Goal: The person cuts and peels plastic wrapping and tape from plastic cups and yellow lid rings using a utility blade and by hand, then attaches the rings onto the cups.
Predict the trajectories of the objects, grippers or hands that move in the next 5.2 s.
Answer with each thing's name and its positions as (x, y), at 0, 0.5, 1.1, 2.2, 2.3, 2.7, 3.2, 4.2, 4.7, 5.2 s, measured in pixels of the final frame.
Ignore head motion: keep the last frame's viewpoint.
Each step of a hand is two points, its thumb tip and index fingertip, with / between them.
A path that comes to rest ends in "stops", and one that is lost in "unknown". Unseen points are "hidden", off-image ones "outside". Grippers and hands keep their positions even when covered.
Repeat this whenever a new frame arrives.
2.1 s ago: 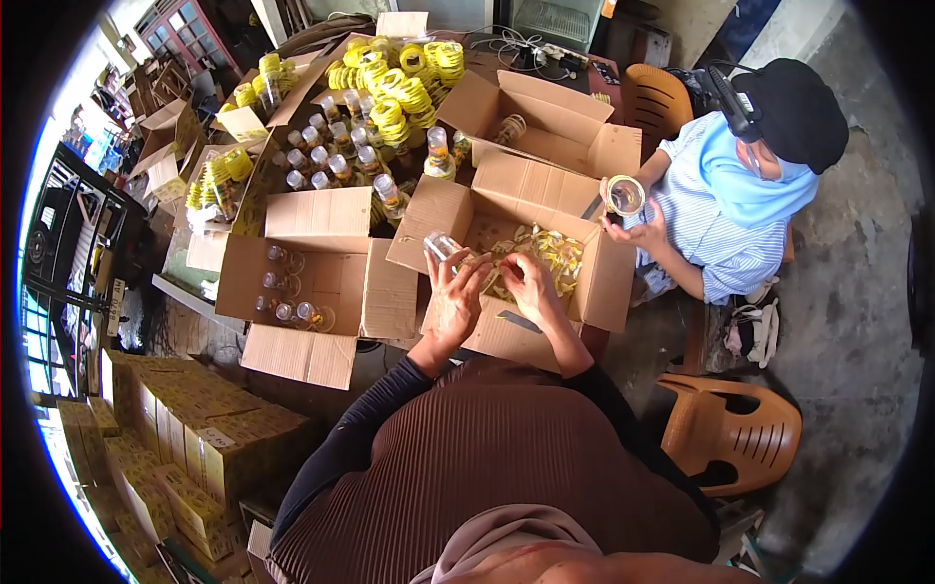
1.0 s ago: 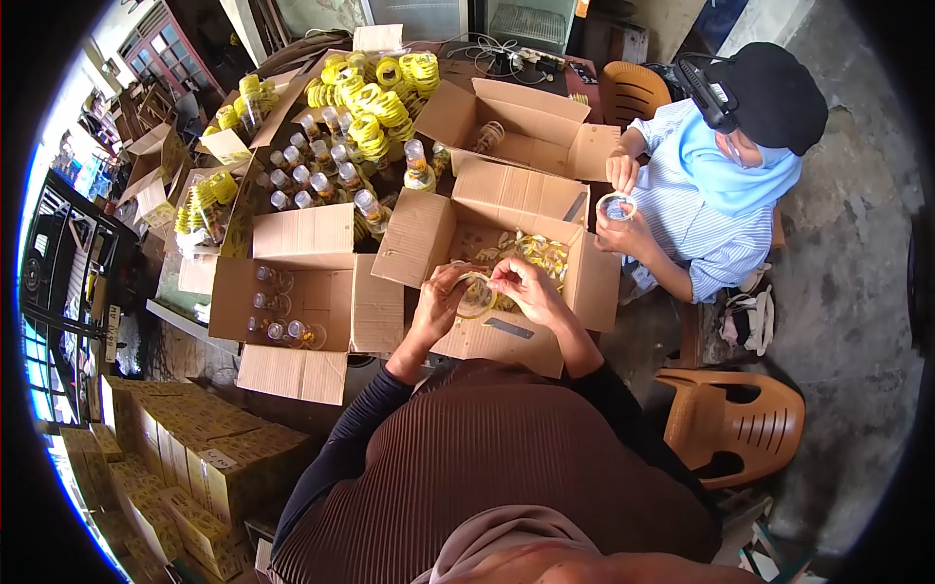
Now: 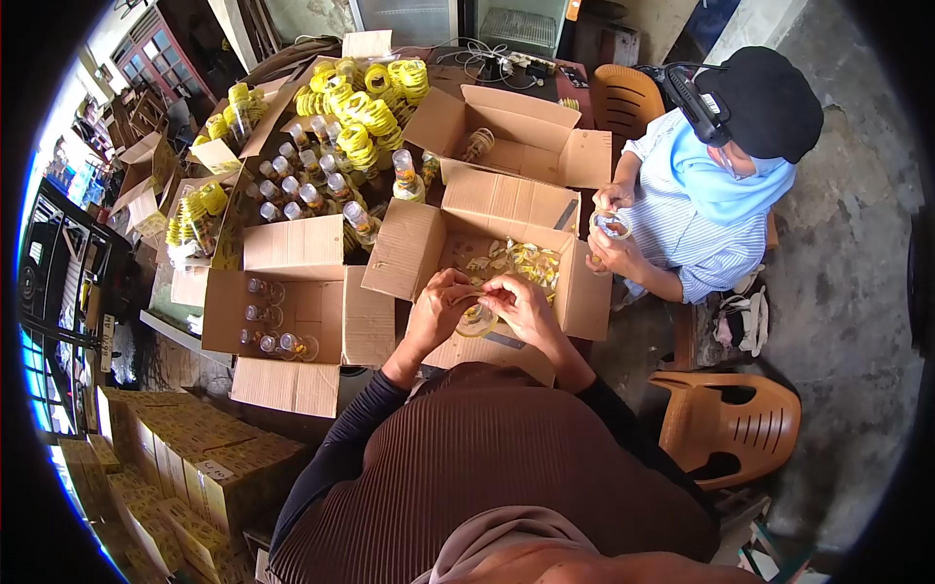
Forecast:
clear plastic cup with thin yellow rim: (473, 314) (475, 308) (484, 300) (419, 332) (417, 332) (435, 321) (455, 299) (481, 286) (488, 303) (483, 301)
gray utility blade: (504, 340) (504, 340) (504, 340) (492, 332) (497, 327) (514, 322) (509, 295) (511, 282) (514, 290) (516, 294)
left hand: (476, 297)/(475, 288) (477, 296)/(479, 288) (484, 297)/(474, 262) (420, 315)/(431, 300) (415, 316)/(432, 301) (433, 318)/(428, 283) (459, 310)/(454, 304) (486, 298)/(485, 280) (494, 312)/(496, 295) (490, 313)/(493, 297)
right hand: (484, 293)/(488, 285) (491, 292)/(490, 290) (500, 290)/(502, 289) (499, 324)/(505, 318) (503, 321)/(509, 318) (515, 309)/(520, 311) (510, 302)/(512, 295) (513, 285)/(520, 286) (517, 282)/(524, 285) (517, 291)/(524, 292)

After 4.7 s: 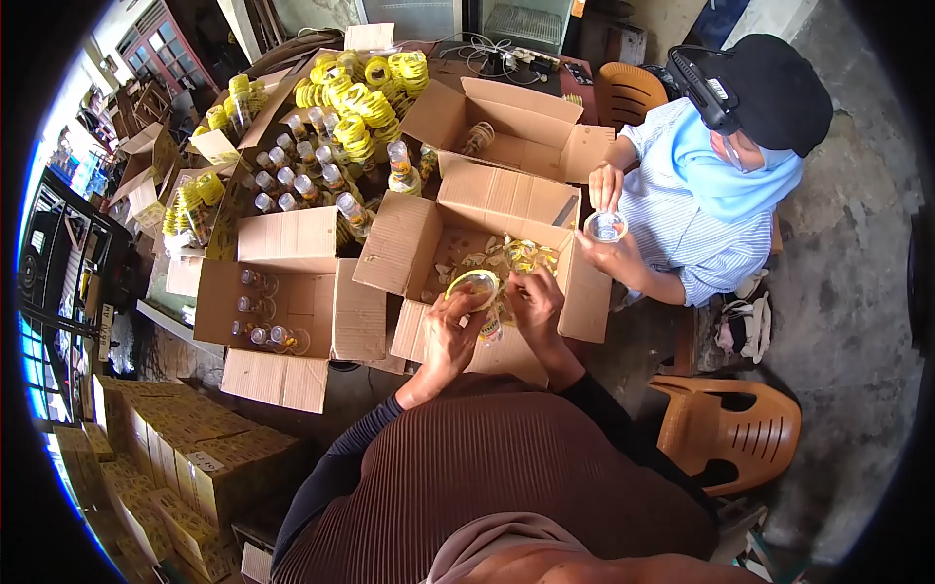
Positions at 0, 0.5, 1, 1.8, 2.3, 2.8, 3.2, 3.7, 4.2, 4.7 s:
gray utility blade: (505, 286) (507, 289) (511, 284) (502, 294) (495, 292) (503, 277) (489, 289) (480, 291) (499, 285) (513, 284)
left hand: (484, 309)/(486, 291) (480, 310)/(483, 293) (486, 307)/(489, 291) (471, 305)/(474, 287) (474, 299)/(476, 286) (483, 306)/(488, 293) (479, 299)/(471, 287) (472, 294)/(466, 290) (481, 302)/(474, 280) (475, 309)/(459, 269)
right hand: (509, 278)/(517, 281) (509, 287)/(516, 289) (513, 285)/(520, 285) (506, 292)/(515, 292) (501, 293)/(506, 290) (502, 278)/(507, 272) (494, 296)/(497, 290) (490, 299)/(494, 302) (501, 292)/(506, 285) (519, 290)/(522, 283)

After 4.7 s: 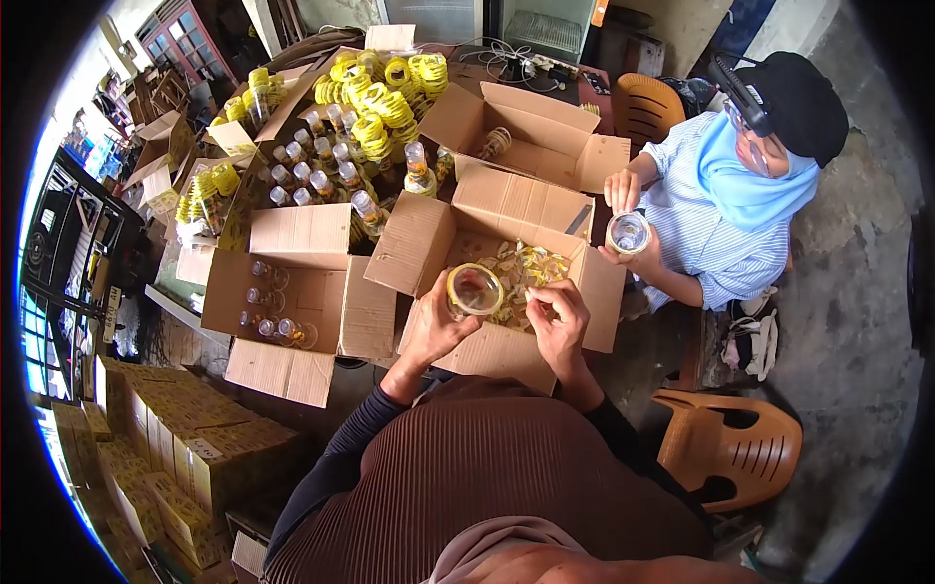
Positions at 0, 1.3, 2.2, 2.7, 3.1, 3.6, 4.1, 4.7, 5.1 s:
clear plastic cup with thin yellow rim: (475, 291) (478, 321) (484, 325) (491, 334) (489, 330) (486, 327) (489, 323) (483, 308) (484, 315)
gray utility blade: (524, 289) (503, 320) (521, 324) (524, 318) (513, 324) (521, 317) (522, 313) (498, 340) (507, 340)
left hand: (485, 312)/(472, 272) (477, 334)/(472, 309) (481, 342)/(480, 313) (481, 337)/(491, 326) (472, 327)/(481, 318) (475, 325)/(483, 312) (481, 329)/(489, 304) (502, 336)/(491, 295) (487, 338)/(487, 297)
right hand: (530, 295)/(534, 289) (517, 325)/(523, 328) (529, 323)/(534, 325) (528, 320)/(531, 320) (522, 332)/(524, 333) (524, 322)/(534, 326) (524, 320)/(530, 319) (507, 334)/(504, 331) (505, 331)/(513, 326)

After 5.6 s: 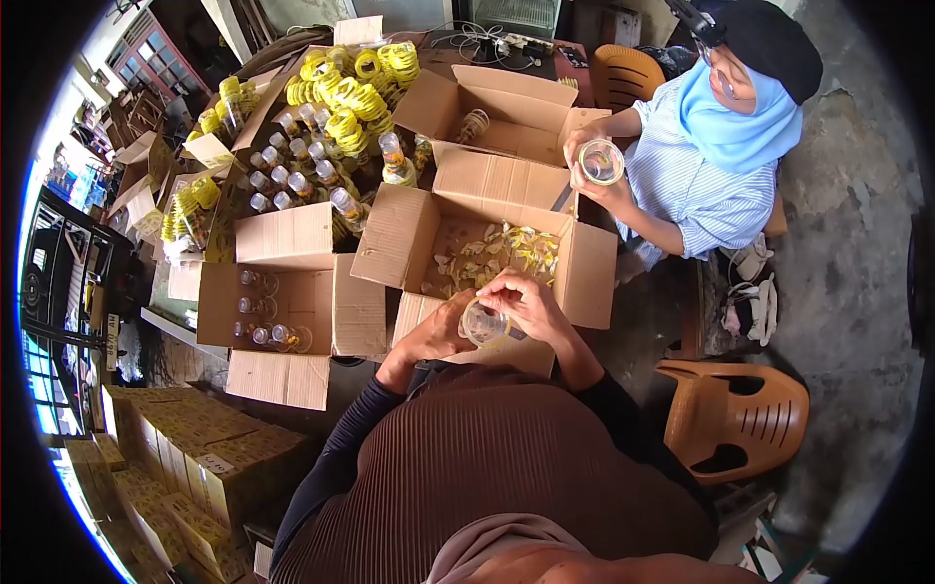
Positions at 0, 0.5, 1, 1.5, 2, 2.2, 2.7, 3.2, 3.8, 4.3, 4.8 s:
clear plastic cup with thin yellow rim: (485, 321) (485, 318) (491, 308) (460, 209) (279, 86) (142, 15) (491, 256) (502, 282) (480, 287) (484, 304) (471, 310)
left hand: (473, 344)/(484, 293) (472, 297)/(475, 285) (483, 295)/(476, 293) (441, 201)/(440, 208) unknown
right hand: (483, 302)/(480, 292) (496, 288)/(497, 283) (498, 281)/(498, 279) (508, 218)/(498, 230) unknown

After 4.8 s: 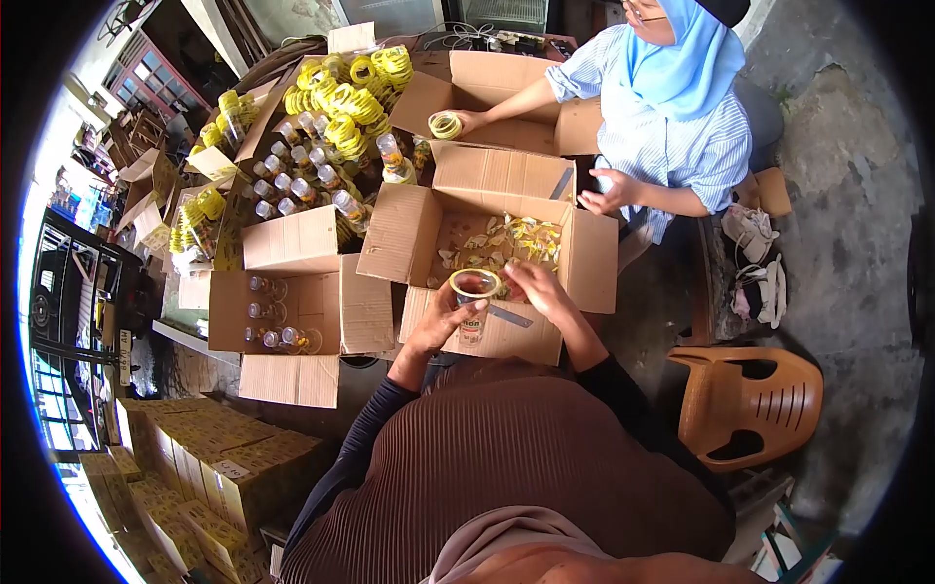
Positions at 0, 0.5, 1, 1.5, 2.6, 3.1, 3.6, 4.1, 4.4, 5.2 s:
clear plastic cup with thin yellow rim: (473, 299) (461, 286) (454, 279) (462, 288) (322, 317) (268, 306) hidden hidden hidden (266, 312)
gray utility blade: (510, 315) (499, 300) (482, 291) (499, 275) (486, 292) (445, 293) (461, 311) (475, 312) (480, 304) (507, 310)
left hand: (483, 299)/(481, 278) (477, 302)/(465, 275) (471, 291)/(448, 263) (475, 305)/(451, 265) (329, 302)/(309, 289) (281, 308)/(254, 285) (297, 301)/(296, 301) (299, 286)/(297, 280) (334, 220)/(323, 209) (379, 201)/(358, 194)
right hand: (507, 263)/(502, 273) (506, 304)/(510, 297) (501, 297)/(494, 290) (510, 281)/(507, 273) (500, 296)/(501, 289) (464, 298)/(464, 292) (478, 320)/(482, 315) (489, 317)/(494, 313) (493, 312)/(497, 307) (518, 320)/(522, 316)

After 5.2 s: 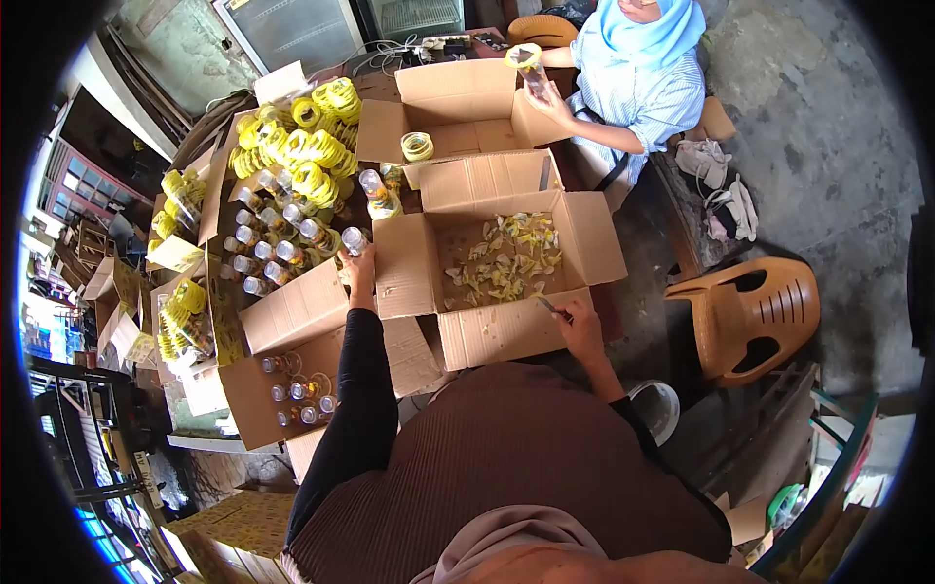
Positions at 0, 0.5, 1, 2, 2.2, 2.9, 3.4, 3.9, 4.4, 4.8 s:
gray utility blade: (546, 305) (535, 309) (528, 305) (522, 317) stops
stack of yellow-rimmed plastic cups: (355, 251) (346, 251) (346, 250) (364, 261) (403, 264) (416, 275) (389, 274) (322, 251) (357, 258) (356, 259)
clear plastic cup with yellow seal edge: hidden hidden hidden hidden hidden hidden (479, 245) (514, 274) (530, 283) (503, 283)
left hand: (374, 241)/(347, 240) (352, 241)/(340, 236) (353, 239)/(338, 234) (331, 270)/(347, 248) (373, 269)/(392, 244) (391, 276)/(410, 252) (368, 272)/(385, 251) (335, 241)/(316, 236) (373, 251)/(351, 245) (430, 270)/(393, 231)
right hand: (555, 311)/(557, 306) (542, 314)/(544, 308) (533, 309)/(535, 303) (482, 273)/(481, 263) (465, 250)/(459, 242) (465, 260)/(480, 259) (501, 236)/(502, 237) (529, 268)/(538, 262) (548, 284)/(557, 276) (524, 283)/(526, 271)

